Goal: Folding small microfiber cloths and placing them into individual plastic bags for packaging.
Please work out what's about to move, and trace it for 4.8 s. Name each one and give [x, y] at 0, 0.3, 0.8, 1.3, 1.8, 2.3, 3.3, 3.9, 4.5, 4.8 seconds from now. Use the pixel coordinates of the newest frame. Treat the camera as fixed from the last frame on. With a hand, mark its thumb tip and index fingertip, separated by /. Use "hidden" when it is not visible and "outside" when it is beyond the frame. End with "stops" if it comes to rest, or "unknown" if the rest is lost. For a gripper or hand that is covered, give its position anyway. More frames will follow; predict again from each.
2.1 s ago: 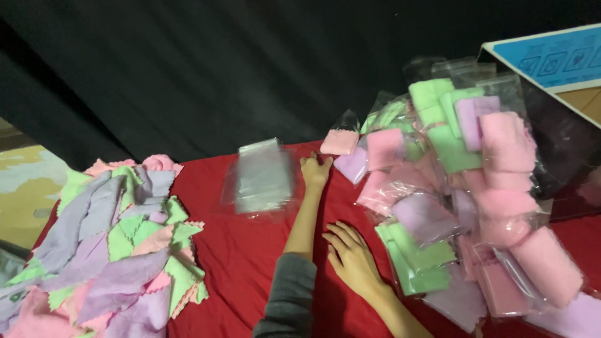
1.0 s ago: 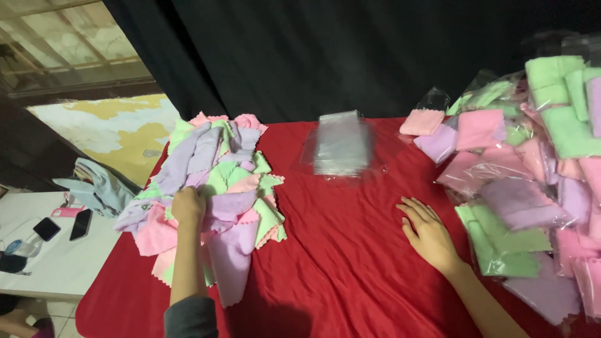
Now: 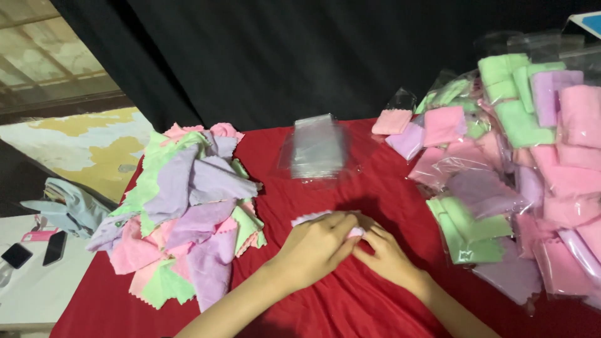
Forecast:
pink and lilac microfiber cloth: [324, 222] [330, 228] [349, 260] [341, 234] [350, 234] [362, 232] [358, 234] [358, 235] [336, 233] [335, 236]
left hand: [359, 238]/[354, 228] [291, 213]/[299, 201] [278, 223]/[258, 241] [279, 227]/[275, 232] [314, 221]/[310, 220] [359, 230]/[351, 223] [351, 243]/[334, 211] [307, 219]/[304, 204] [304, 217]/[306, 208] [319, 223]/[315, 205]
right hand: [351, 244]/[349, 225] [385, 214]/[401, 222] [407, 226]/[402, 227] [398, 210]/[396, 191] [400, 207]/[395, 193] [401, 207]/[394, 195] [375, 228]/[378, 201] [379, 228]/[393, 227] [325, 231]/[324, 222] [339, 228]/[324, 220]

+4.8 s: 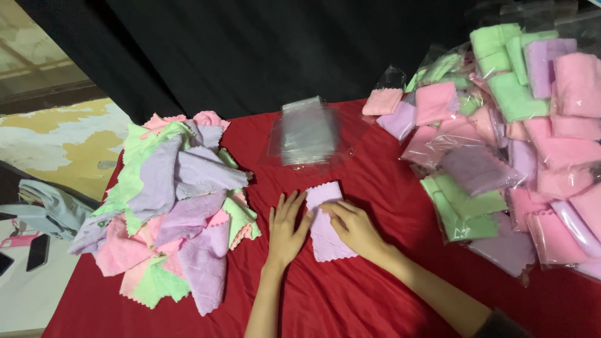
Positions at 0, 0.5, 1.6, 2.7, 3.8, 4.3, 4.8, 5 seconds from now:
pink and lilac microfiber cloth: [330, 223] [333, 221] [328, 202] stops
clear plastic bag: hidden hidden hidden [308, 127] [323, 186] [310, 196] [299, 194] [283, 191]
left hand: [312, 211]/[307, 193] [323, 223]/[317, 199] [315, 211]/[309, 217] [318, 151]/[313, 139] [295, 217]/[323, 187] [306, 202]/[315, 192] [289, 197]/[303, 191] [273, 195]/[286, 188]
right hand: [333, 215]/[317, 207] [356, 221]/[335, 201] [346, 192]/[345, 193] [376, 182]/[374, 170] [349, 192]/[344, 191] [341, 206]/[339, 203] [352, 192]/[349, 184] [352, 192]/[369, 171]

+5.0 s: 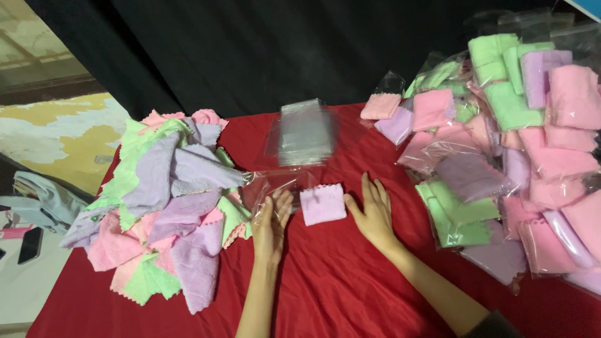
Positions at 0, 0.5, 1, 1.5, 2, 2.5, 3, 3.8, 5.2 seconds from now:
pink and lilac microfiber cloth: [323, 205] [325, 208] [350, 196] [356, 191] [357, 190] [337, 202] [334, 213] [332, 222] [302, 222]
clear plastic bag: [278, 192] [274, 190] [286, 190] [300, 194] [301, 198] [294, 195] [298, 195] [301, 196] [286, 205]
left hand: [268, 195]/[281, 189] [260, 195]/[272, 188] [279, 196]/[286, 189] [306, 204]/[312, 195] [308, 206]/[311, 194] [314, 211]/[304, 190] [321, 214]/[311, 189] [327, 220]/[321, 195] [247, 209]/[288, 183]
right hand: [346, 196]/[364, 175] [339, 216]/[344, 194] [345, 196]/[347, 188] [346, 194]/[355, 185] [346, 192]/[355, 183] [336, 203]/[346, 190] [335, 208]/[343, 190] [337, 206]/[344, 185] [309, 249]/[303, 235]

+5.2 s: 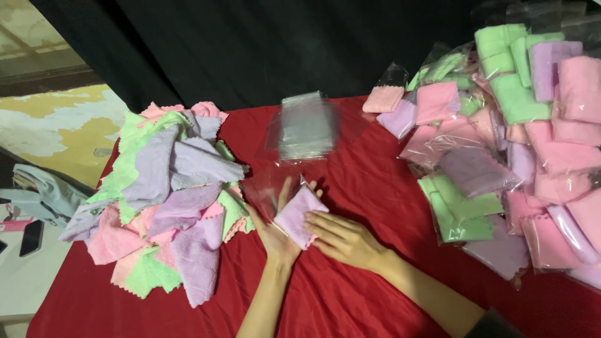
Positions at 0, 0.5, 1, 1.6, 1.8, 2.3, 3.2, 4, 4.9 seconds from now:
pink and lilac microfiber cloth: [302, 217] [311, 199] [302, 211] [306, 205] [315, 204] [310, 205] [353, 173] [464, 152] [469, 150]
clear plastic bag: [286, 199] [305, 191] [300, 208] [306, 204] [315, 204] [310, 204] [355, 160] [464, 146] [467, 143]
left hand: [247, 203]/[289, 178] [289, 199]/[319, 192] [270, 189]/[301, 181] [284, 193]/[300, 179] [297, 206]/[301, 187] [303, 202]/[302, 196] [306, 204]/[304, 193] [286, 204]/[289, 197] [210, 168]/[204, 159]
right hand: [310, 244]/[303, 230] [310, 250]/[311, 210] [307, 260]/[298, 222] [323, 227]/[308, 207] [334, 211]/[325, 205] [347, 194]/[332, 195] [363, 178]/[386, 142] [486, 153]/[472, 146] [341, 214]/[331, 197]

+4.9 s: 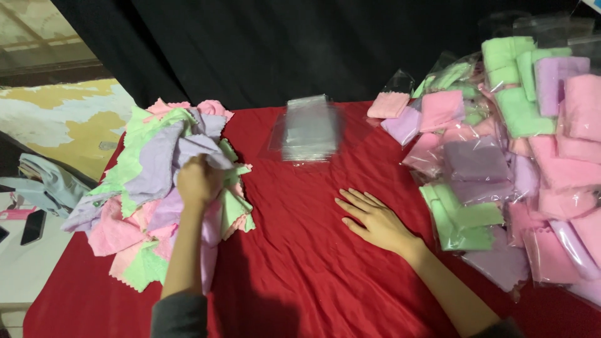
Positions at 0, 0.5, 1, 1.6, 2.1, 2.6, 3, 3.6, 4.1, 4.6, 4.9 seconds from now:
green and lilac microfiber cloth: [207, 155] [266, 153] [290, 217] [327, 197] [341, 218] [331, 215] [332, 216] [341, 215] [353, 214] stops
left hand: [215, 168]/[210, 158] [250, 137]/[251, 129] [341, 214]/[336, 211] [261, 220]/[267, 206] [265, 215]/[247, 233] [268, 190]/[262, 181] [271, 219]/[264, 217] [299, 201]/[292, 200] [351, 207]/[345, 204] [357, 216]/[343, 193] [344, 225]/[322, 196]
right hand: [345, 220]/[335, 202] [343, 219]/[339, 191] [355, 208]/[350, 202] [384, 184]/[382, 180] [428, 202]/[418, 187] [389, 190]/[393, 169] [387, 191]/[385, 177] [386, 191]/[384, 180] [386, 192]/[383, 181] [379, 197]/[386, 188] [377, 198]/[388, 190]

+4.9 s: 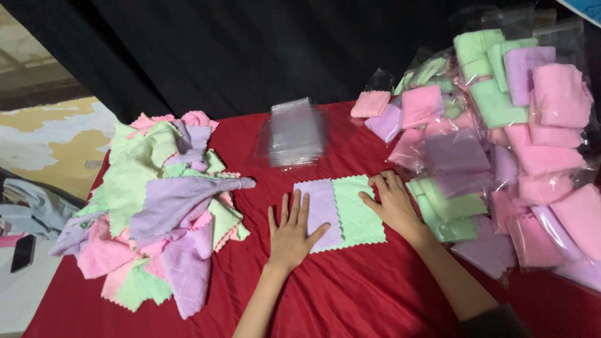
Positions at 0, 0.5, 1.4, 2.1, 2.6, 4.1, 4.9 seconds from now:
green and lilac microfiber cloth: [339, 213] [338, 214] [314, 214] [315, 215] [315, 209] [314, 196] [314, 196]
left hand: [330, 224]/[308, 196] [298, 211]/[290, 193] [297, 209]/[296, 186] [301, 216]/[304, 195] [289, 240]/[304, 226] [278, 157]/[266, 154] [285, 134]/[291, 129]
right hand: [363, 195]/[373, 186] [360, 210]/[370, 206] [307, 221]/[302, 217] [339, 237]/[320, 223] [336, 221]/[334, 220] [367, 172]/[360, 165] [366, 170]/[363, 161]

